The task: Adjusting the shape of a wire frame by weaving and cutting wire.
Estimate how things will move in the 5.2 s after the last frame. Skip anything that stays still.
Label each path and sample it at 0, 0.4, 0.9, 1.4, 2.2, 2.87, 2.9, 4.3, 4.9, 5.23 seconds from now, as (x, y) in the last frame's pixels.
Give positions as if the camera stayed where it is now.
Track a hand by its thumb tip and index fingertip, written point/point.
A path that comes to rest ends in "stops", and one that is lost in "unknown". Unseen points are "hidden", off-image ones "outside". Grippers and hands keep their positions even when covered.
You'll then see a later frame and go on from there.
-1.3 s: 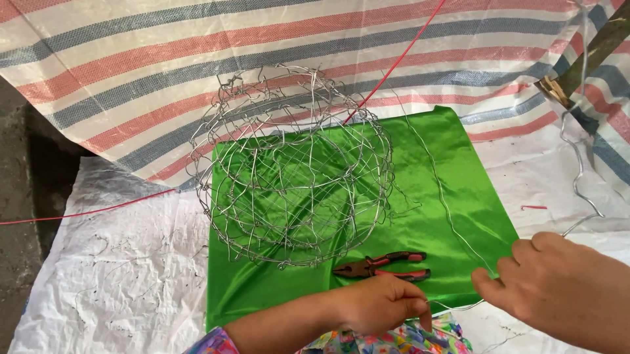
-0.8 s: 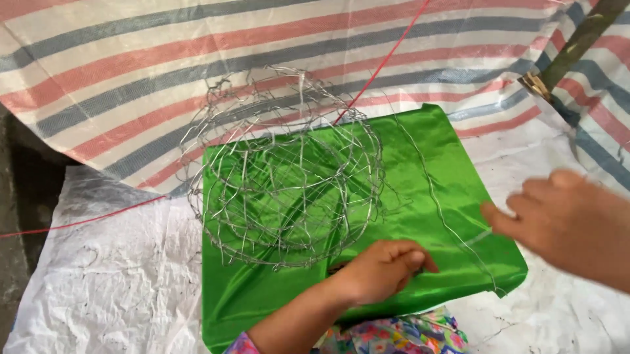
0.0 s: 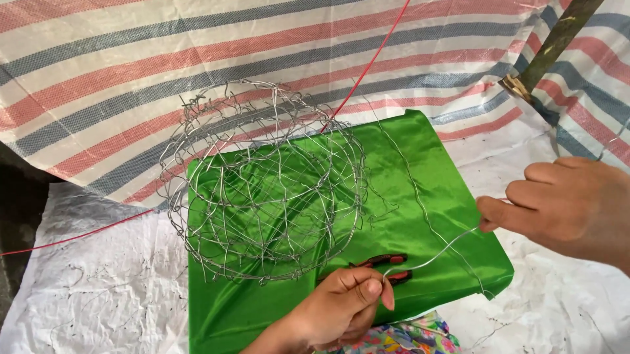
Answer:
long bent silver wire: (463, 235) (462, 222) (435, 260) (439, 249) (437, 248) (413, 252) (413, 253) (397, 274) (388, 263) (383, 259)
left hand: (375, 279)/(386, 300) (363, 293)/(373, 310) (406, 299)/(407, 259) (410, 263)/(424, 282) (401, 271)/(411, 290) (393, 266)/(382, 274) (391, 267)/(382, 275) (367, 291)/(361, 294) (331, 303)/(329, 311) (329, 299)/(331, 304)
right hand: (491, 220)/(486, 198) (501, 216)/(491, 191) (462, 237)/(450, 227) (463, 242)/(469, 229) (473, 234)/(476, 216) (430, 247)/(435, 240) (430, 249)/(433, 242) (427, 272)/(427, 267) (446, 230)/(436, 220) (448, 226)/(433, 214)

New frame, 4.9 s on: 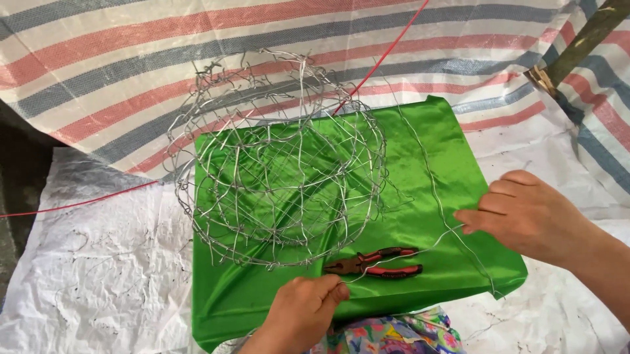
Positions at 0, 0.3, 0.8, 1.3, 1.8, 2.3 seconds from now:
long bent silver wire: (406, 257) (400, 252) (406, 260) (412, 267) (362, 189) outside
left hand: (342, 291)/(340, 300) (341, 288)/(343, 293) (349, 295)/(339, 303) (346, 291)/(353, 270) (366, 328)/(358, 310) outside
right hand: (470, 227)/(461, 216) (471, 222)/(457, 209) (500, 220)/(478, 209) (490, 255)/(482, 222) (493, 238)/(488, 222) (320, 343)/(299, 312)

